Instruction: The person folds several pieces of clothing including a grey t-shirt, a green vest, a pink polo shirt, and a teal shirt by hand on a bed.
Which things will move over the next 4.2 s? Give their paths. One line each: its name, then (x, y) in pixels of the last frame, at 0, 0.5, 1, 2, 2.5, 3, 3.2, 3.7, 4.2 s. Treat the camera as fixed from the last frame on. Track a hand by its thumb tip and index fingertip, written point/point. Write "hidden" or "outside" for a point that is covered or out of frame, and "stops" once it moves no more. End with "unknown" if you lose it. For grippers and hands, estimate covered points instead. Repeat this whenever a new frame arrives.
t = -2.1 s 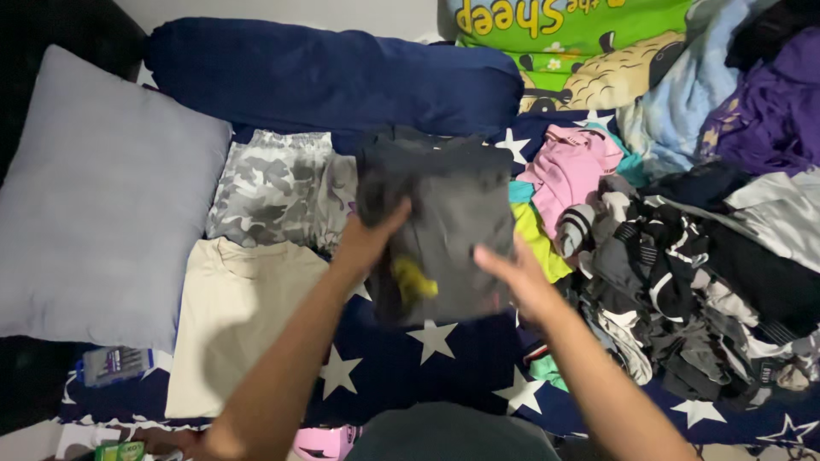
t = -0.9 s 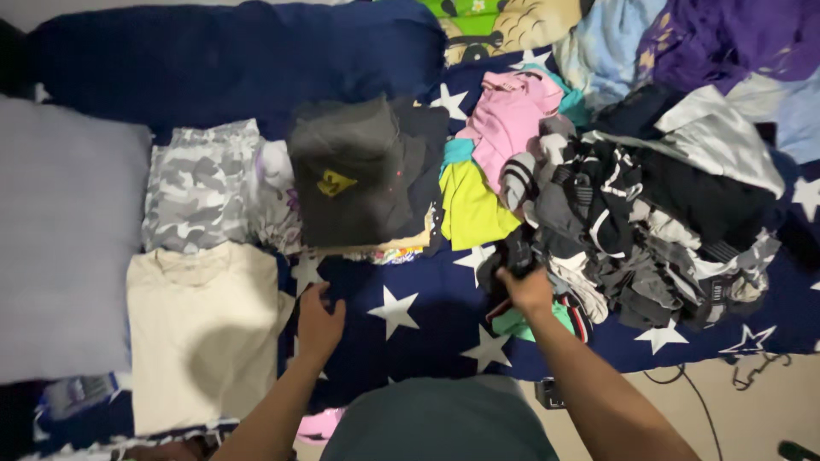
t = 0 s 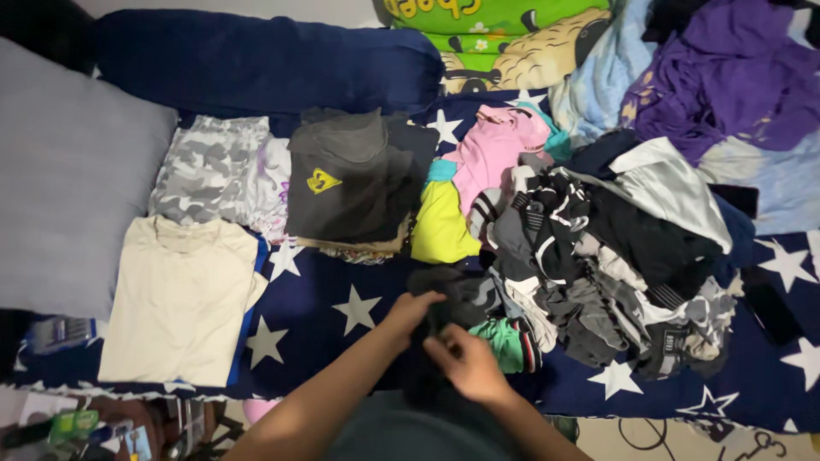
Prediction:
black t-shirt with grey sleeves: (448, 307) (399, 308) (269, 367) (192, 392) outside (139, 406) (137, 400) (164, 372) (118, 387)
left hand: (441, 297)/(441, 301) (409, 318)/(412, 315) (343, 349)/(329, 285) (292, 339)/(290, 321) (299, 345)/(305, 327) (309, 379)/(324, 321) (271, 345)/(265, 322) (246, 338)/(236, 293) (169, 303)/(176, 286)
right hand: (431, 348)/(442, 348) (438, 291)/(436, 291) (360, 358)/(359, 341) (403, 327)/(407, 293) (329, 370)/(329, 303) (375, 300)/(380, 290) (390, 315)/(414, 314) (449, 283)/(451, 283) (449, 301)/(449, 285)

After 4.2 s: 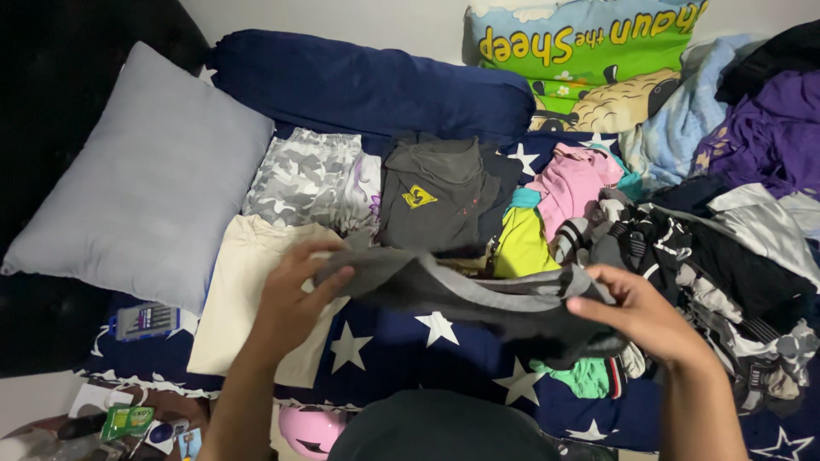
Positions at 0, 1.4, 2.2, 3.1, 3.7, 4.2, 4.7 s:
black t-shirt with grey sleeves: (480, 305) (462, 184) (432, 262) (446, 264) (435, 259) (444, 257) (427, 231)
left hand: (346, 275)/(344, 262) (280, 234)/(292, 221) (321, 334)/(333, 330) (413, 363)/(405, 349) (392, 376)/(381, 371) (435, 284)/(430, 268) (480, 205)/(479, 206)
right hand: (573, 307)/(566, 295) (626, 259)/(630, 266) (509, 366)/(520, 348) (531, 357)/(525, 356) (439, 387)/(433, 378) (470, 360)/(484, 350) (455, 363)/(466, 366)

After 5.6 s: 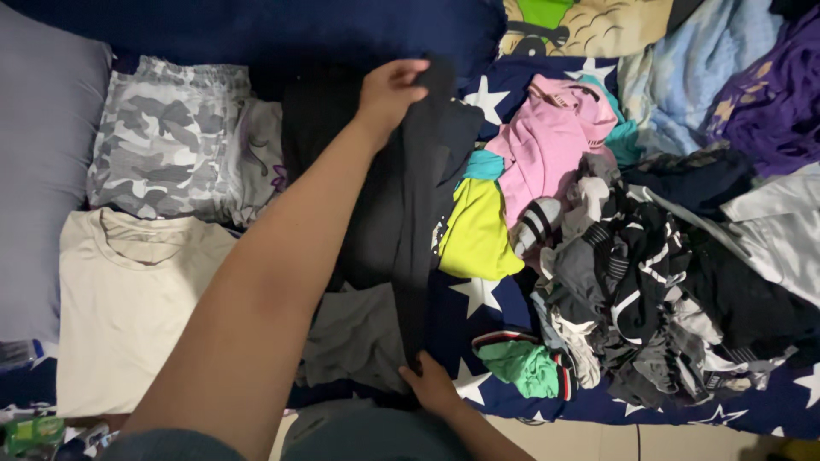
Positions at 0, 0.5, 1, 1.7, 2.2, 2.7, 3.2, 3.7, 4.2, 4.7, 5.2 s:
black t-shirt with grey sleeves: (378, 230) (375, 232) (369, 236) (367, 235) (373, 235) (363, 233) (360, 251) (350, 324) (365, 342) (378, 214) (379, 193)
left hand: (424, 93)/(425, 61) (317, 156)/(298, 144) (316, 131)/(295, 130) (299, 146)/(271, 131) (358, 149)/(379, 117) (317, 340)/(279, 326) (305, 352)/(312, 347) (279, 387)/(258, 345) (284, 412)/(310, 384) (315, 200)/(275, 177) (348, 260)/(329, 256)
right hand: (402, 367)/(414, 360) (407, 364)/(420, 356) (406, 365)/(420, 359) (405, 367)/(419, 365) (402, 361)/(409, 352) (411, 355)/(418, 347) (431, 385)/(407, 351) (447, 440)/(419, 426) (449, 385)/(438, 365) (444, 227)/(447, 230) (411, 247)/(419, 247)

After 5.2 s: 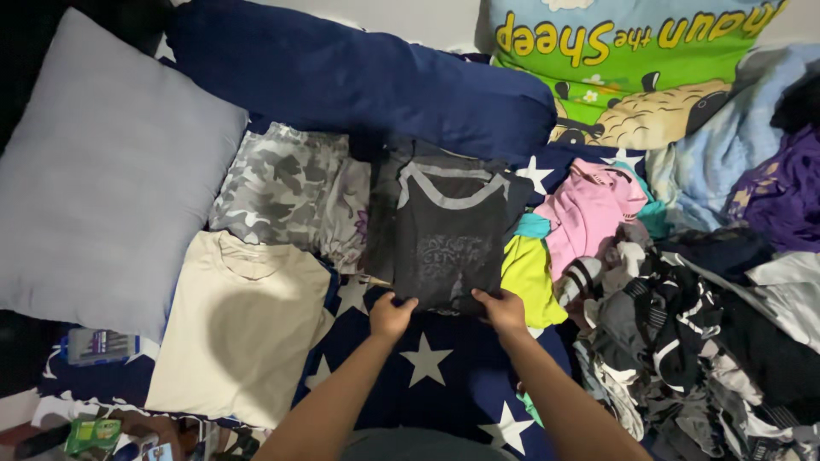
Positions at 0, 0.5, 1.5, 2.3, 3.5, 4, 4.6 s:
black t-shirt with grey sleeves: (452, 241) (488, 308) (445, 245) stops
green underwear with striped waistband: (529, 403) (529, 403) (529, 403) (529, 403) (538, 407) (498, 414) (485, 417)
left hand: (415, 297)/(397, 293) (404, 281)/(404, 267) (368, 334)/(367, 343) (403, 376)/(395, 363) (422, 410)/(408, 395) (487, 454)/(470, 382) (480, 400)/(459, 361)
right hand: (475, 290)/(480, 293) (568, 306)/(562, 292) (494, 363)/(495, 355) (643, 339)/(696, 345) (544, 418)/(541, 391) (506, 418)/(504, 406) (506, 424)/(502, 404)

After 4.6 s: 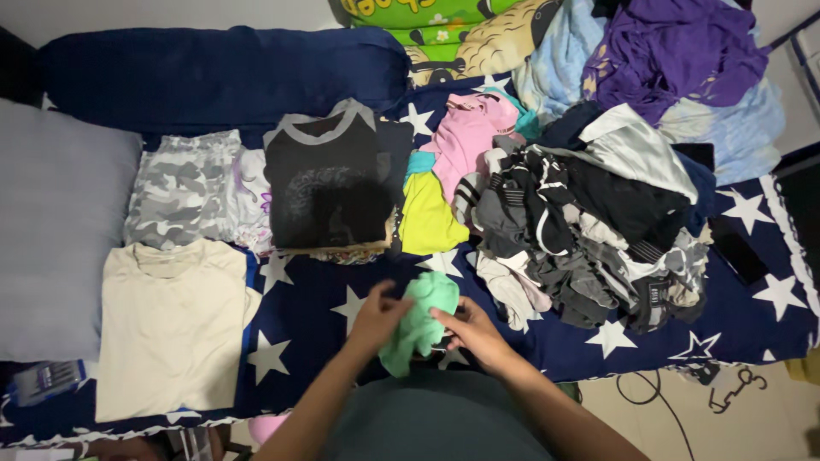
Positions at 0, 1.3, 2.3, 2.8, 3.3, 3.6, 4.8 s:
green underwear with striped waistband: (420, 318) (385, 304) (370, 275) (365, 279) (364, 257) (371, 275) (391, 298)
left hand: (411, 304)/(392, 284) (383, 308)/(383, 290) (366, 265)/(362, 254) (337, 267)/(342, 247) (369, 255)/(370, 240) (350, 262)/(345, 245) (347, 302)/(365, 295)
right hand: (434, 312)/(437, 306) (444, 294)/(433, 281) (404, 295)/(405, 267) (419, 280)/(421, 270) (381, 289)/(396, 271) (407, 292)/(412, 275) (431, 295)/(436, 283)

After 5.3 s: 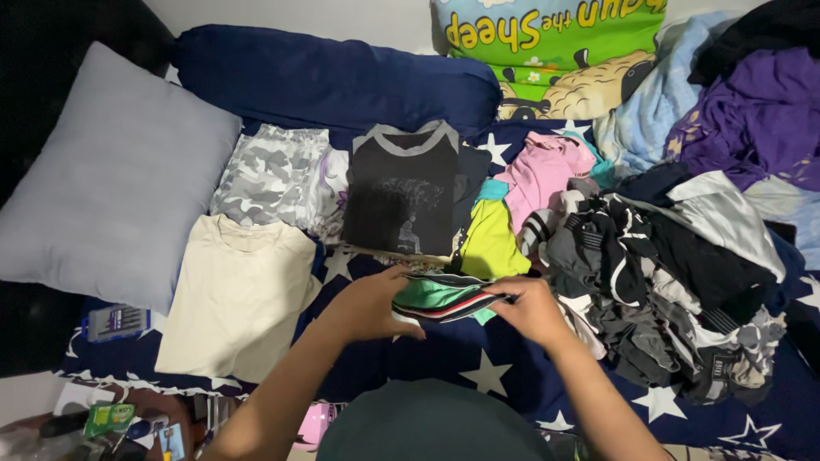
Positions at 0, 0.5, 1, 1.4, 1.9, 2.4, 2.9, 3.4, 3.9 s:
green underwear with striped waistband: (445, 297) (448, 289) (442, 294) (446, 335) (455, 329) (450, 331) (443, 334) (449, 355) (455, 349)
left hand: (417, 332)/(406, 292) (400, 292)/(400, 280) (405, 326)/(407, 312) (411, 352)/(411, 342) (440, 324)/(424, 327) (422, 351)/(413, 332) (412, 368)/(425, 350) (423, 350)/(421, 339) (431, 342)/(420, 324)
right hand: (493, 305)/(488, 290) (494, 293)/(496, 280) (489, 336)/(486, 323) (486, 358)/(484, 350) (481, 331)/(493, 341) (470, 322)/(483, 316) (487, 360)/(487, 351) (488, 375)/(487, 363) (483, 351)/(513, 340)

